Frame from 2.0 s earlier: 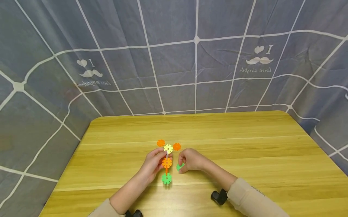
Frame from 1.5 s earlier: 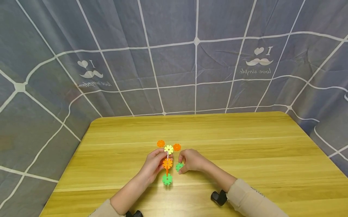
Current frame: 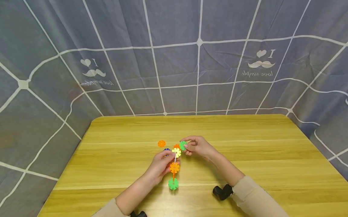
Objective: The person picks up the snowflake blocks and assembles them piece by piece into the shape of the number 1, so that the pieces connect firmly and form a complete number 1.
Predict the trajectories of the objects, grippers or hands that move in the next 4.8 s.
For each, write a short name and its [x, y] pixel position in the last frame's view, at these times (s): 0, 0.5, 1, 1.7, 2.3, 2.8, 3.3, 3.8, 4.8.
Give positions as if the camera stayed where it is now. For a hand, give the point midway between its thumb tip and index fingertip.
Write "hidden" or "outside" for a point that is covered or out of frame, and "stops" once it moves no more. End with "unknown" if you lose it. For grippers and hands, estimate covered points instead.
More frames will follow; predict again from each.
left hand: [174, 155] [177, 155] [178, 155] [181, 156] [181, 156] [181, 157] [180, 159] stops

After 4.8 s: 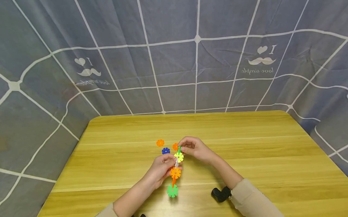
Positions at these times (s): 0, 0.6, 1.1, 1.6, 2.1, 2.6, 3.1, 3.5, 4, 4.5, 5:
multicolored snowflake block chain: [175, 173] [169, 171] [160, 168] [153, 167] [152, 166] [153, 166] [153, 167] [150, 168] [154, 167] [160, 167] [164, 168]
green snowflake block: [179, 150] [173, 149] [163, 147] [155, 145] [154, 145] [156, 145] [154, 146] [155, 146] [159, 145] [166, 145] [171, 146]
blue snowflake block: [166, 151] [166, 151] [166, 151] [166, 151] [166, 152] [166, 153] [166, 154] [168, 153] [171, 146] [174, 139] [174, 140]
left hand: [177, 159] [169, 158] [160, 156] [152, 155] [151, 155] [152, 154] [153, 153] [153, 151] [156, 147] [163, 147] [168, 148]
right hand: [178, 148] [175, 146] [170, 149] [164, 151] [163, 151] [164, 154] [164, 155] [165, 153] [168, 146] [170, 139] [170, 136]

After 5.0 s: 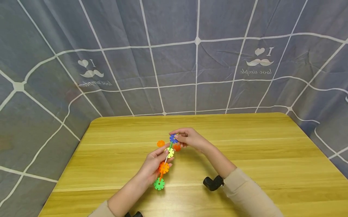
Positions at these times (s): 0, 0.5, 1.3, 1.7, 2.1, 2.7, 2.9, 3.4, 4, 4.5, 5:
multicolored snowflake block chain: [164, 168] [167, 171] [169, 171] [169, 170] [170, 173] [171, 176] [170, 177] [169, 177] [167, 175] stops
green snowflake block: [171, 146] [173, 149] [173, 148] [173, 148] [174, 150] [174, 153] [174, 153] [173, 153] [169, 152] stops
blue snowflake block: [174, 139] [175, 141] [174, 141] [174, 141] [174, 144] [174, 147] [174, 146] [173, 147] [169, 146] stops
right hand: [170, 136] [172, 139] [171, 140] [171, 139] [171, 141] [171, 144] [171, 143] [175, 141] [174, 147] [174, 149] [176, 147]

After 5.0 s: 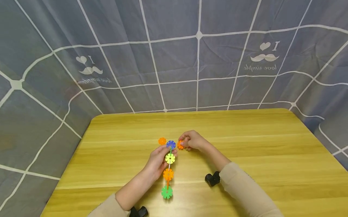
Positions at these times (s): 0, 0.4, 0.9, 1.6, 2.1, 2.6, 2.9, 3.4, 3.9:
multicolored snowflake block chain: [168, 174] [169, 175] [169, 176] [170, 177] [170, 178] [172, 181] stops
green snowflake block: [171, 151] [172, 152] [173, 152] [175, 153] [175, 154] stops
blue snowflake block: [171, 145] [173, 145] [173, 146] [175, 146] [176, 148] stops
orange snowflake block: [181, 145] [179, 140] [178, 138] [177, 138] [177, 139] [177, 141] stops
left hand: [169, 148] [171, 148] [172, 148] [174, 148] [175, 149] stops
right hand: [178, 144] [178, 139] [176, 136] [175, 137] [175, 138] stops

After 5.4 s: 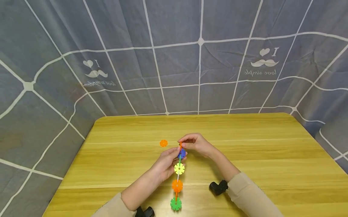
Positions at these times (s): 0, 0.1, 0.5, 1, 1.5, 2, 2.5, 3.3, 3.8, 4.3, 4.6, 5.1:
multicolored snowflake block chain: [177, 186] [177, 186] [177, 186] [175, 185] [168, 182] [165, 182] [165, 181] [166, 182] [167, 184] [168, 183] [169, 184] [172, 184]
green snowflake block: [180, 160] [179, 161] [179, 160] [178, 159] [170, 156] [166, 157] [166, 156] [168, 157] [168, 159] [169, 158] [170, 159] [173, 158]
blue snowflake block: [182, 153] [182, 153] [181, 154] [180, 153] [172, 150] [169, 150] [169, 150] [170, 151] [170, 152] [171, 152] [172, 152] [176, 152]
orange snowflake block: [181, 146] [181, 146] [180, 146] [178, 145] [171, 143] [167, 143] [167, 142] [168, 143] [168, 144] [169, 144] [170, 144] [173, 145]
orange snowflake block: [164, 143] [164, 143] [164, 143] [164, 143] [164, 143] [164, 143] [163, 141] [166, 144] [175, 147] [182, 151] [183, 147] [181, 138]
left hand: [180, 149] [180, 149] [181, 148] [179, 149] [171, 147] [167, 147] [167, 146] [168, 148] [168, 148] [169, 148] [171, 149] [174, 149]
right hand: [178, 144] [178, 144] [177, 144] [176, 144] [172, 140] [165, 140] [164, 141] [166, 144] [171, 147] [177, 151] [179, 146] [177, 137]

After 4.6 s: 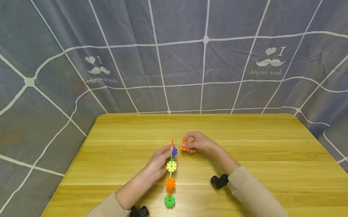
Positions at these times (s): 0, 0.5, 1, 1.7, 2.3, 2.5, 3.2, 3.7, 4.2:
orange snowflake block: [185, 146] [184, 138] [180, 137] [178, 139] [176, 139] [176, 140] [177, 140] [178, 137] [177, 134]
right hand: [181, 146] [179, 136] [177, 134] [175, 137] [174, 137] [173, 138] [174, 137] [175, 133] [183, 140]

